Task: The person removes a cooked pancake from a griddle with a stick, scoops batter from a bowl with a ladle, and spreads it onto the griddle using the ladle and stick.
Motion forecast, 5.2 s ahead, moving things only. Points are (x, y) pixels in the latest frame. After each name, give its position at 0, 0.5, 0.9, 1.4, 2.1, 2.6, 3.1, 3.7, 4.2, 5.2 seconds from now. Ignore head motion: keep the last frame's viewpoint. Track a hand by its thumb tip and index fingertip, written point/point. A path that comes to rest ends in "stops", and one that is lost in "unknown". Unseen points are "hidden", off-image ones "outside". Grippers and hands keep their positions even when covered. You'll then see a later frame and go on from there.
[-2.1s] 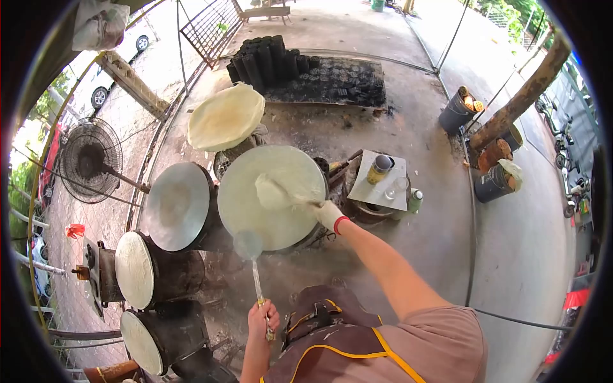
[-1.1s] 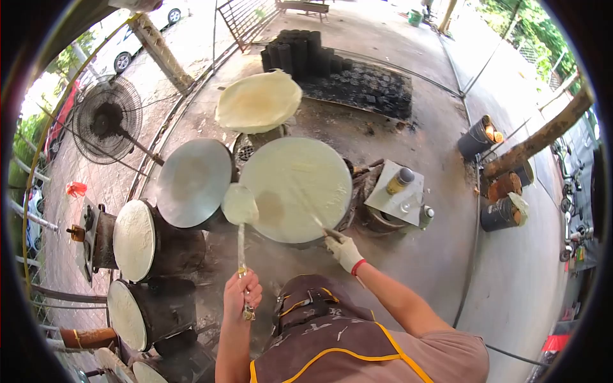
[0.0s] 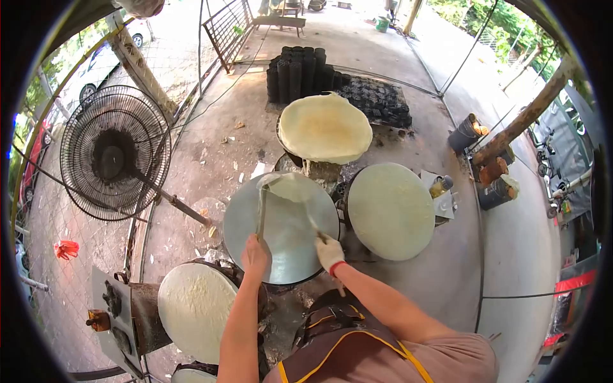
long-handled metal ladle: (262, 209) (241, 223) (231, 246) (215, 261) (201, 293) (230, 339) (253, 338) (260, 345) (245, 382) (282, 371)
long flat spreading stick with wooden handle: (316, 228) (309, 221) (323, 221) (278, 227) (284, 237) (309, 231) (302, 198) (316, 250) (290, 303) (330, 286)
left hand: (258, 244)/(255, 238) (232, 263)/(230, 244) (221, 291)/(219, 272) (229, 306)/(219, 295) (247, 316)/(243, 313) (274, 349)/(269, 346) (294, 346)/(288, 343) (296, 360)/(290, 354) outside outside
right hand: (318, 238)/(321, 232) (312, 227)/(310, 225) (312, 225)/(312, 219) (295, 234)/(292, 234) (304, 235)/(307, 240) (331, 220)/(334, 222) (315, 197)/(314, 201) (337, 244)/(337, 246) (289, 306)/(286, 309) (338, 298)/(337, 297)

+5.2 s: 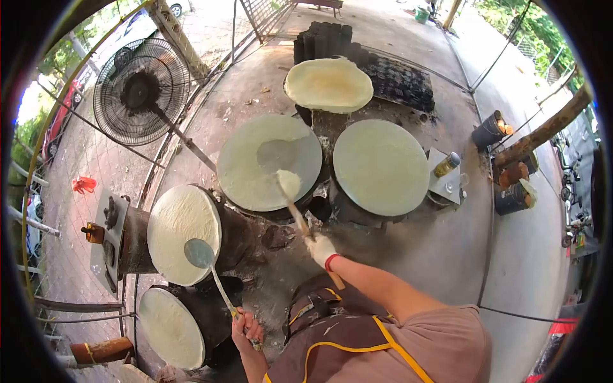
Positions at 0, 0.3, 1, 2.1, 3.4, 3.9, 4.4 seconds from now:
long-handled metal ladle: (218, 282) (250, 255) (240, 244) (251, 246) (272, 203) (243, 247) (181, 368)
long flat spreading stick with wooden handle: (301, 223) (319, 205) (310, 151) (307, 178) (305, 209) (289, 216) (163, 287)
left hand: (238, 316)/(240, 310) (274, 291)/(275, 285) (257, 282)/(260, 276) (261, 277)/(261, 273) (294, 219)/(293, 221) (258, 268)/(261, 265) (197, 372)/(195, 371)
right hand: (305, 237)/(306, 237) (330, 214)/(331, 218) (310, 150)/(313, 147) (308, 182)/(308, 183) (313, 215)/(309, 215) (299, 222)/(294, 217) (171, 296)/(177, 289)

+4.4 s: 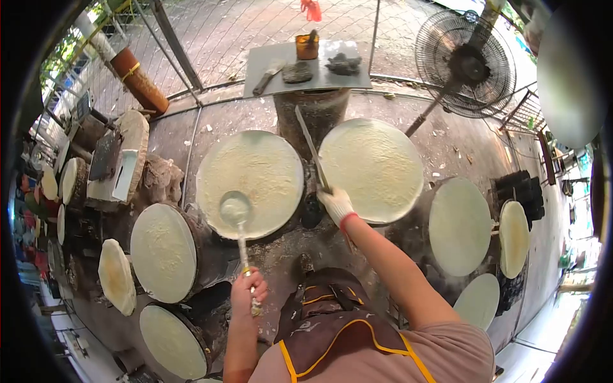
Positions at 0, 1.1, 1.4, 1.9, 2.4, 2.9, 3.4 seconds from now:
long-handled metal ladle: (242, 247) (170, 249) (188, 238) (254, 193) (263, 199) (336, 226) (416, 236)
long flat spreading stick with wooden handle: (320, 172) (286, 148) (325, 158) (426, 172) (423, 158) (547, 193) (521, 236)
large round thin pancake: (250, 184) (236, 175) (269, 180) (377, 167) (378, 158) (506, 218) (540, 238)
large round thin pancake: (371, 170) (371, 170) (371, 170) (409, 184) (450, 200) (490, 218) (532, 236)
left hand: (256, 274)/(254, 269) (181, 267)/(183, 264) (192, 257)/(195, 254) (249, 215)/(254, 214) (260, 219)/(266, 219) (337, 246)/(340, 243) (410, 254)/(407, 264)
right hand: (319, 190)/(323, 190) (270, 168)/(275, 168) (313, 175)/(320, 176) (418, 188)/(423, 191) (413, 174)/(413, 174) (534, 214)/(531, 211) (526, 249)/(525, 248)

